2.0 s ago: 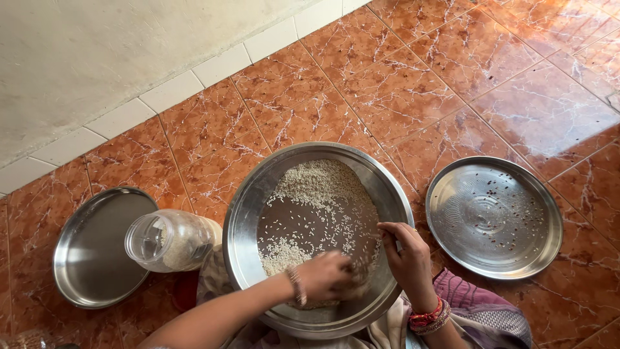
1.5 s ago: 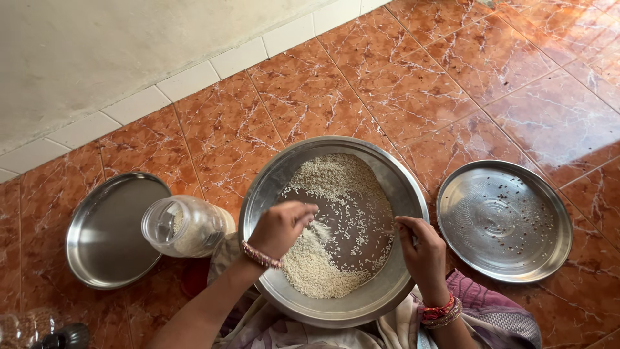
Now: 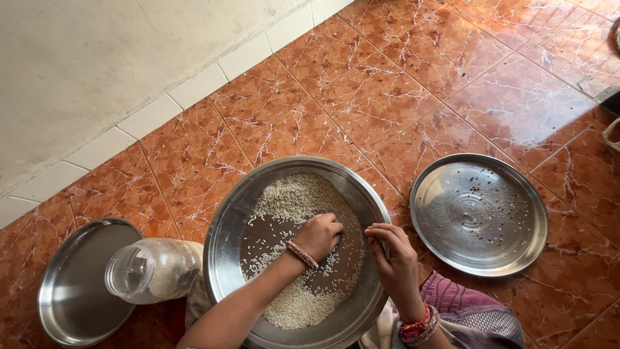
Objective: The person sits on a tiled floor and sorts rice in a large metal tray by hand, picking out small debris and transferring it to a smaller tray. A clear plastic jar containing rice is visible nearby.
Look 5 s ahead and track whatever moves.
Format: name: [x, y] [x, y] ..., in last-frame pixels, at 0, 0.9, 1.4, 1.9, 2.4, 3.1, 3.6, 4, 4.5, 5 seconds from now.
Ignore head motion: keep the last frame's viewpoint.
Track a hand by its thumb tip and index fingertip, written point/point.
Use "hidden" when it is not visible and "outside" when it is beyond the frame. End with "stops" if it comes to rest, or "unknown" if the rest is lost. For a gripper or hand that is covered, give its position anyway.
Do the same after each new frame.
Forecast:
large round steel tray: [298, 254] [297, 256] [298, 256] [298, 260] [306, 249] [303, 253] [282, 252] [288, 252] stops
loose white rice: [300, 248] [299, 249] [299, 249] [300, 256] [287, 258] [287, 258] [299, 249] [293, 250] stops
left hand: [338, 237]/[337, 232] [348, 230]/[344, 227] [347, 211]/[350, 210] [260, 240]/[264, 227] [224, 259]/[234, 244] [189, 216]/[188, 200] [225, 219]/[229, 204] stops
right hand: [371, 239]/[369, 231] [377, 239]/[373, 230] [394, 229]/[389, 222] [391, 228]/[387, 221] [405, 236]/[400, 232] [350, 223]/[347, 215] [354, 229]/[349, 219] [308, 253]/[307, 240] [282, 264]/[286, 260] [283, 257]/[284, 254]

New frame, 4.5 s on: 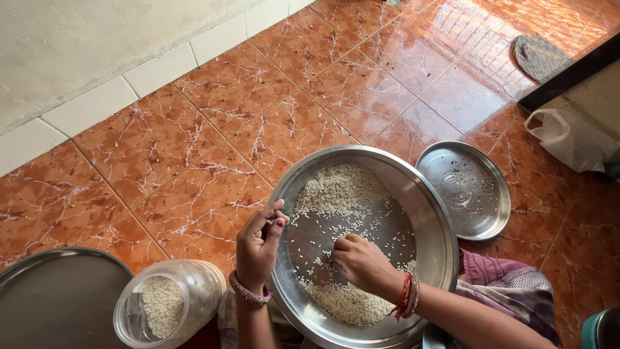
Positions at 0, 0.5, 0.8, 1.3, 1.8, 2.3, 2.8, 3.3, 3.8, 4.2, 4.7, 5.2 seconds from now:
left hand: [281, 221]/[280, 203] [281, 221]/[281, 204] [281, 221]/[281, 204] [282, 221]/[282, 204] [282, 221]/[281, 205] [283, 220]/[281, 203] [280, 224]/[279, 206] [268, 227]/[297, 209] [239, 227]/[262, 206] [241, 225]/[264, 204] [241, 222]/[262, 203] [245, 221]/[266, 205]
right hand: [336, 265]/[336, 261] [337, 257]/[334, 254] [339, 257]/[337, 253] [341, 251]/[336, 249] [344, 251]/[348, 252] [333, 264]/[328, 262] [328, 268]/[332, 264] [297, 262]/[292, 251] [337, 259]/[315, 261] [316, 271]/[294, 276] [388, 229]/[378, 223] [366, 268]/[356, 262]

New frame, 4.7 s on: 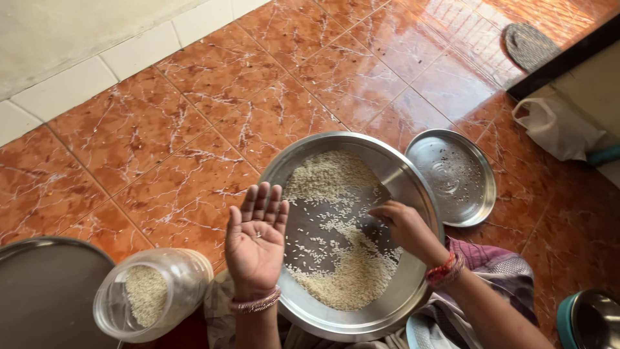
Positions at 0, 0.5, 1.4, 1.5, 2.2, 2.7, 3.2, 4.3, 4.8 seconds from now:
small bunch of grains and debris: [259, 236] [262, 234] [263, 236] [263, 235] [264, 235] [266, 237] [291, 243] [266, 238] [265, 239]
left hand: [232, 208]/[254, 189] [237, 207]/[258, 191] [239, 209]/[261, 193] [239, 209]/[261, 192] [241, 208]/[261, 192] [244, 209]/[265, 193] [269, 211]/[295, 197] [242, 210]/[264, 193] [240, 210]/[261, 192]
right hand: [381, 218]/[371, 211] [358, 255]/[347, 250] [365, 225]/[349, 218] [373, 221]/[354, 209] [359, 216]/[356, 213] [353, 217]/[355, 213] [337, 202]/[334, 198] [352, 237]/[346, 232] [336, 255]/[324, 248]

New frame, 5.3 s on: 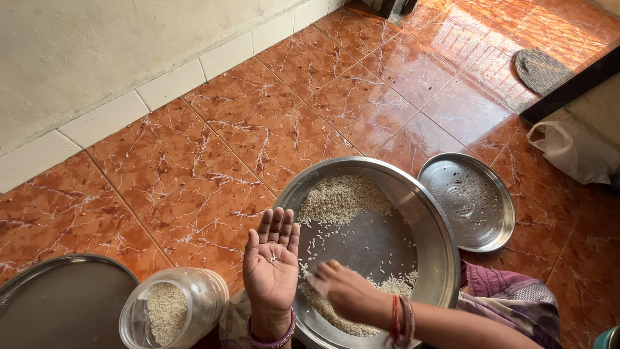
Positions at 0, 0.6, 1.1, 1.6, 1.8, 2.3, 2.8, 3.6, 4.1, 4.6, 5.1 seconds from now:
right hand: [328, 277]/[311, 269] [371, 230]/[365, 229] [400, 213]/[398, 207] [395, 225]/[389, 220] [394, 229]/[384, 219] [354, 250]/[345, 247] [338, 247]/[342, 242] [324, 247]/[324, 243] [307, 247]/[312, 245] [328, 260]/[325, 255] [315, 263]/[321, 260]

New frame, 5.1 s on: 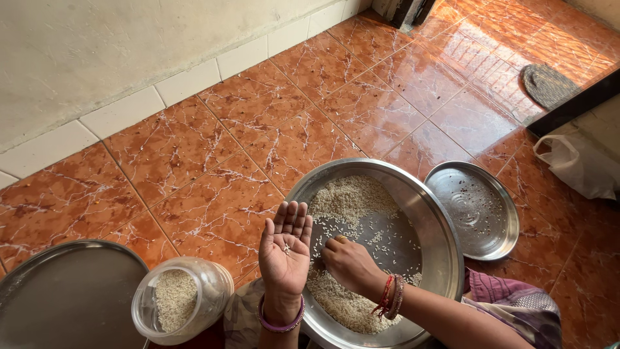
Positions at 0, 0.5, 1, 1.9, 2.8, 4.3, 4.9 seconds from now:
right hand: [323, 262]/[329, 259] [297, 239]/[301, 233] [397, 228]/[391, 224] [392, 232]/[384, 226] [329, 243]/[313, 237] [388, 242]/[384, 238] [380, 235]/[381, 232]

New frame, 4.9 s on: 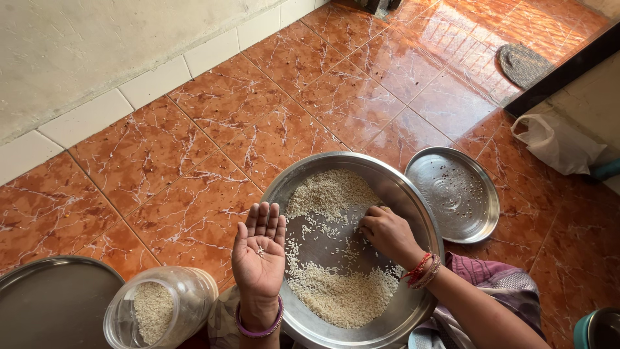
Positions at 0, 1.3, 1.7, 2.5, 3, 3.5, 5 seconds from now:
small bunch of grains and debris: [261, 251] [262, 250] [260, 252] [259, 251] [258, 253] [230, 251] hidden
left hand: [239, 224]/[256, 207] [239, 225]/[258, 206] [236, 226]/[254, 207] [233, 225]/[252, 206] [232, 227]/[252, 207] [196, 228]/[215, 203] [296, 231]/[272, 208]
right hand: [362, 229]/[363, 225] [284, 241]/[287, 237] [289, 238]/[289, 237] [289, 237]/[292, 238] [291, 230]/[296, 230] [284, 226]/[280, 221] [413, 222]/[406, 215]

